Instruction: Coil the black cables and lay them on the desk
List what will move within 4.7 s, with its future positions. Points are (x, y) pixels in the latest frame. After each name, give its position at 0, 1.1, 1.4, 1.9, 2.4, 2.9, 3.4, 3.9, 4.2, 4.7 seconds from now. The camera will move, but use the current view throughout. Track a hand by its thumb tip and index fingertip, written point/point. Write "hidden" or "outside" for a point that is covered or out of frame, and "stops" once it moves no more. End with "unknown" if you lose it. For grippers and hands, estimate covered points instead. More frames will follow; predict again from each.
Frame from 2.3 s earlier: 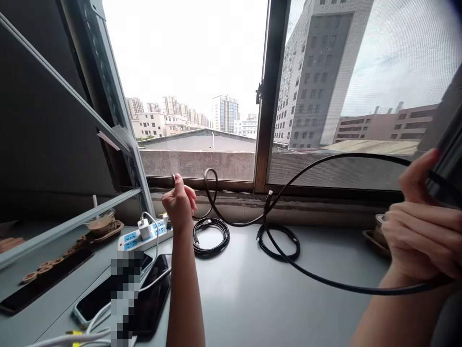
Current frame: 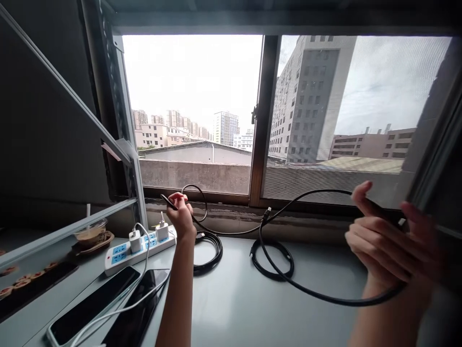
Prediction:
black HDMI cable: (264, 224) (214, 249) (225, 241) (228, 221) (238, 210) (244, 243) (243, 224) (248, 216) (263, 234) (281, 207)
left hand: (186, 197)/(184, 198) (221, 190)/(212, 182) (212, 195)/(212, 188) (169, 183)/(190, 191) (160, 185)/(170, 215) (202, 197)/(206, 195) (242, 197)/(250, 200) (240, 194)/(241, 239) (243, 200)/(240, 215) (250, 195)/(247, 222)
right hand: (377, 197)/(330, 193) (220, 252)/(216, 252) (245, 208)/(238, 213) (266, 200)/(252, 196) (314, 206)/(306, 209) (280, 214)/(264, 205) (243, 226)/(239, 225) (248, 230)/(246, 211) (273, 217)/(265, 214) (308, 202)/(302, 203)

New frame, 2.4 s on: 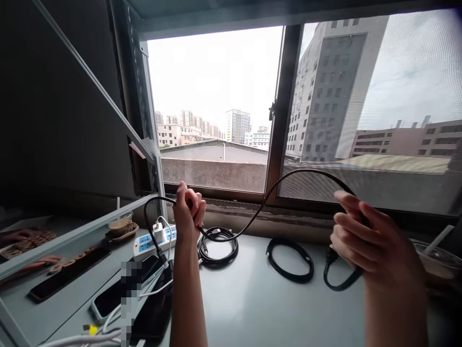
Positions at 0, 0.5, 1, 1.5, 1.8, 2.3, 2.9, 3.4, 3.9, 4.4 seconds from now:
black HDMI cable: (263, 205) (267, 239) (266, 220) (272, 212) (287, 232) (307, 204) (289, 223) (306, 215) (286, 198) (282, 210)
left hand: (185, 180)/(195, 208) (224, 192)/(226, 190) (266, 193)/(272, 196) (264, 190)/(265, 235) (266, 196)/(261, 212) (273, 191)/(270, 218) (264, 196)/(260, 214) (297, 230)/(308, 262) (263, 189)/(267, 192) (269, 199)/(266, 201)
right hand: (348, 204)/(337, 207) (307, 211)/(288, 202) (266, 221)/(260, 221) (273, 226)/(268, 208) (297, 214)/(288, 211) (338, 200)/(332, 201) (310, 207)/(302, 203) (317, 211)/(320, 201) (302, 196)/(319, 174) (292, 210)/(299, 185)

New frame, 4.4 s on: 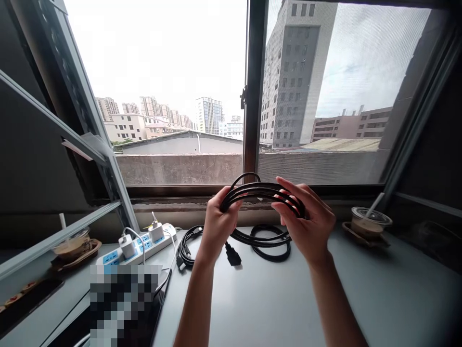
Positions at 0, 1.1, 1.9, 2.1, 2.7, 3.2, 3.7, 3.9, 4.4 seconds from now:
black HDMI cable: (261, 207) (253, 220) (243, 218) (238, 221) (229, 209) (248, 216) (268, 224) (270, 235) (273, 239)
left hand: (247, 197)/(245, 199) (250, 220)/(218, 236) (211, 190)/(210, 213) (213, 190)/(209, 214) (202, 181)/(196, 218) (240, 186)/(225, 210) (259, 230)/(255, 221) (256, 237)/(255, 230) (258, 242)/(253, 233)
right hand: (270, 206)/(276, 181) (273, 217)/(265, 207) (251, 220)/(242, 217) (245, 224)/(249, 240) (252, 206)/(253, 182) (264, 203)/(261, 183) (279, 218)/(278, 215) (277, 229)/(280, 232) (281, 230)/(284, 231)

